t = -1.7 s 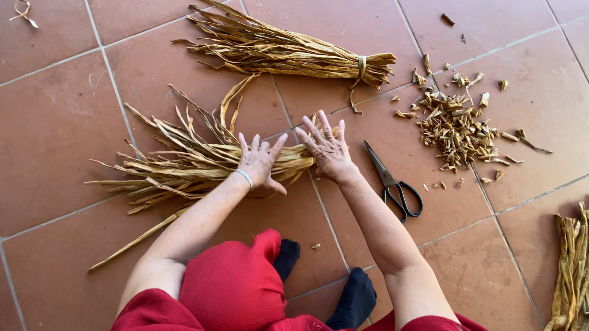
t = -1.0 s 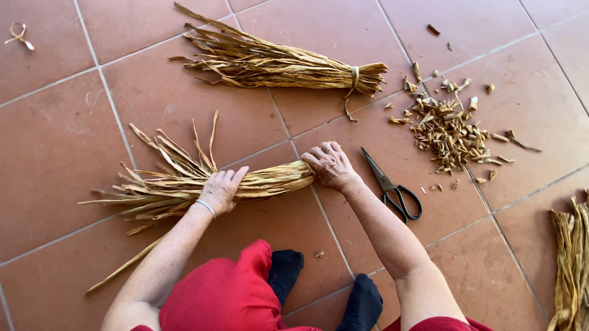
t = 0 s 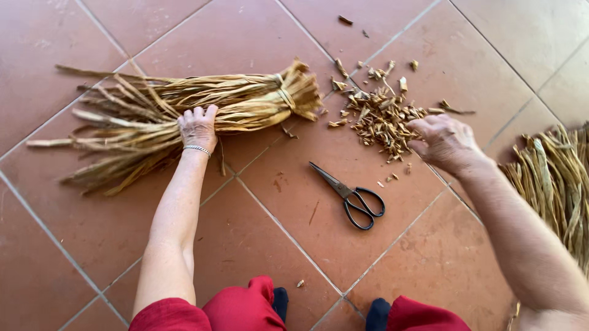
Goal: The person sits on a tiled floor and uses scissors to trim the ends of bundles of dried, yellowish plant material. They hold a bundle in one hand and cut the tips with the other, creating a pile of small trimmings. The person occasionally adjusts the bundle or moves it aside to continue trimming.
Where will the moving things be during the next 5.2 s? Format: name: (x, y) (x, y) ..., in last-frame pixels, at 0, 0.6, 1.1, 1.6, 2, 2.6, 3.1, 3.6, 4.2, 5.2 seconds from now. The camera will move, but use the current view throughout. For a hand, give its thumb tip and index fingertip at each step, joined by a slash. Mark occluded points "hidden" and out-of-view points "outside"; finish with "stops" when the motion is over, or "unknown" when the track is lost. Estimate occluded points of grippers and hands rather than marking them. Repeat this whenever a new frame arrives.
tied bundle of dried stalks: (198, 124) (193, 109) stops
loose bunch of dried stalks: (538, 198) (538, 198) (538, 198) (534, 203) (448, 202) (416, 208) (402, 209) (398, 207) (395, 207) (303, 86)
left hand: (208, 127)/(214, 111) (227, 128)/(219, 83) (239, 138)/(251, 107) (278, 144)/(291, 125) (358, 184)/(356, 177) (398, 203)/(386, 194) (412, 200)/(400, 192) (405, 194)/(397, 190) (402, 194)/(391, 189) (326, 105)/(318, 79)
right hand: (407, 147)/(407, 128) (463, 197)/(497, 170) (497, 220)/(574, 207) (505, 214)/(547, 207) (434, 215)/(451, 205) (438, 190)/(442, 191) (399, 206)/(406, 189) (395, 204)/(406, 189) (390, 206)/(402, 189) (384, 168)/(374, 152)

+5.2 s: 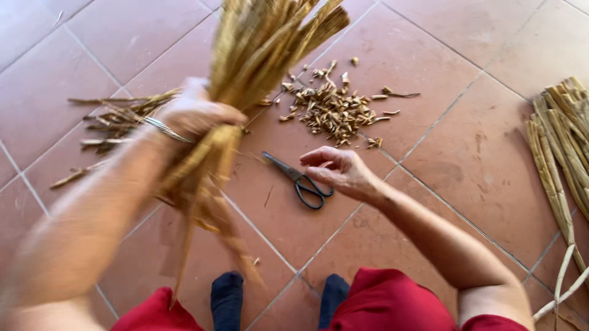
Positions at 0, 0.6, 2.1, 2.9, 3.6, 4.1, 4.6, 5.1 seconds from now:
loose bunch of dried stalks: (221, 106) (164, 196) (174, 233) (152, 230) (156, 232) stops
black scissors: (298, 178) (287, 167) (253, 175) (246, 139) (241, 147) (227, 176) (230, 177) (240, 182)
left hand: (238, 119)/(238, 99) (178, 202)/(164, 185) (226, 180)/(224, 179) (227, 168)/(232, 166) (222, 161)/(225, 161) (193, 148)/(198, 148) (203, 147)/(209, 151) (221, 152)/(225, 156)
right hand: (311, 170)/(304, 157) (298, 180)/(296, 168) (245, 184)/(253, 180) (229, 162)/(238, 143) (233, 163)/(238, 151) (224, 192)/(234, 169) (227, 194)/(235, 176) (235, 196)/(246, 183)

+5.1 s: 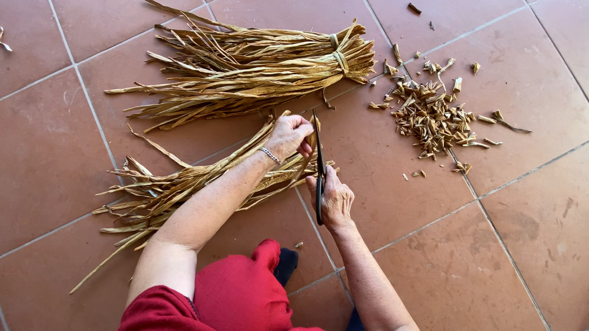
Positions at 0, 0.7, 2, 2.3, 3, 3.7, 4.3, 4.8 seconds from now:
black scissors: (319, 165) (351, 164) (312, 171) (313, 171) (332, 164) (300, 175) (304, 167) (303, 170)
left hand: (311, 125)/(312, 130) (303, 130)/(296, 127) (305, 130)/(307, 128) (305, 130)/(306, 130) (269, 114)/(262, 110) (266, 113)/(263, 111) (295, 123)/(293, 122) (296, 125)/(295, 126)
right hand: (308, 178)/(322, 168) (347, 159)/(338, 167) (303, 176)/(311, 170) (304, 176)/(310, 173) (333, 159)/(320, 168) (295, 176)/(291, 182) (299, 171)/(297, 169) (298, 173)/(297, 174)

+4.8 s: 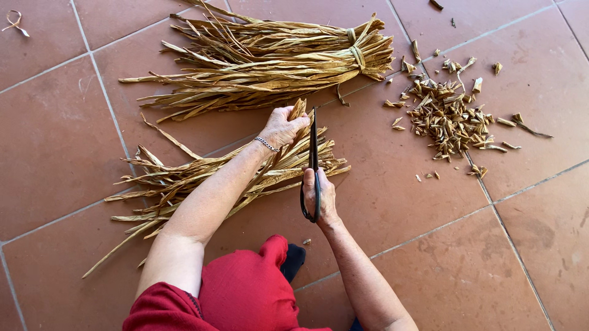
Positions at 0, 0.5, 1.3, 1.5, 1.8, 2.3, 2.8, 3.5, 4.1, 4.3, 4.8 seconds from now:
black scissors: (314, 166) (338, 160) (318, 168) (319, 161) (317, 161) (315, 163) (317, 160) (311, 174) (311, 170) (310, 165) (313, 160)
left hand: (308, 120)/(307, 120) (294, 116)/(291, 113) (298, 110)/(293, 104) (302, 116)/(299, 113) (308, 121)/(308, 117) (309, 122)/(309, 122) (308, 123)/(308, 123) (270, 102)/(264, 97) (280, 116)/(278, 113) (287, 114)/(285, 111) (303, 120)/(300, 121)
right hand: (309, 169)/(307, 170) (338, 157)/(322, 164) (314, 169)/(308, 176) (315, 164)/(311, 166) (310, 166)/(313, 162) (308, 168)/(311, 173) (315, 162)/(310, 165) (311, 166)/(304, 183) (309, 170)/(302, 179) (308, 168)/(302, 168) (307, 166)/(306, 160)

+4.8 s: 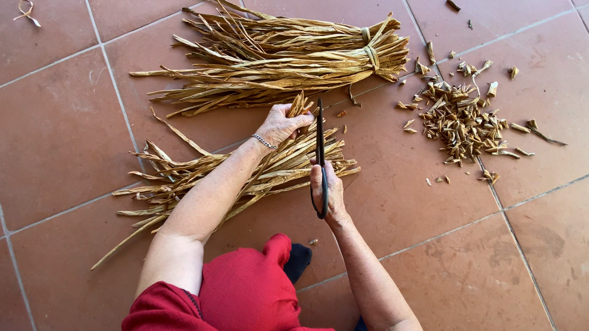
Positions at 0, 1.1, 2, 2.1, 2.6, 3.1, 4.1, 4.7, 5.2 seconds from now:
black scissors: (320, 160) (294, 179) (301, 185) (305, 177) (311, 161) (329, 156) (307, 164) (307, 165) (341, 160)
left hand: (311, 119)/(309, 120) (68, 15)/(38, 0) (287, 112)/(281, 103) (290, 109)/(285, 101) (301, 120)/(298, 118) (276, 101)/(272, 90) (294, 119)/(293, 118) (299, 125)/(298, 125) (294, 121)/(288, 114)
right hand: (314, 165)/(313, 160) (287, 180)/(295, 189) (299, 187)/(291, 191) (302, 179)/(294, 181) (308, 165)/(301, 164) (326, 156)/(313, 163) (304, 165)/(299, 169) (302, 166)/(302, 171) (346, 155)/(329, 161)

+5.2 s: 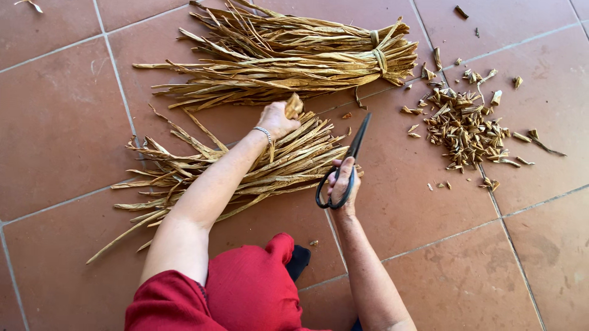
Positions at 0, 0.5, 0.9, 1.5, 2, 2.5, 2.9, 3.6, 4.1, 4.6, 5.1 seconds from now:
black scissors: (346, 164) (322, 167) (318, 165) (348, 162) (338, 167) (321, 167) (322, 169) (314, 176) (316, 171) (315, 168) (327, 172)
left hand: (299, 122)/(292, 116) (305, 124)/(302, 118) (311, 128)/(308, 124) (313, 132)/(313, 124) (314, 139)/(312, 133) (315, 130)/(312, 126) (314, 131)/(312, 128) (300, 124)/(294, 119) (305, 124)/(302, 117) (309, 130)/(306, 128) (302, 126)/(295, 119)
right hand: (351, 160)/(333, 165) (319, 168)/(312, 173) (313, 166)/(310, 170) (350, 159)/(335, 164) (336, 166)/(326, 169) (317, 171)/(315, 171) (315, 171)/(317, 177) (317, 171)/(304, 186) (317, 172)/(304, 178) (312, 169)/(305, 175) (329, 168)/(316, 179)

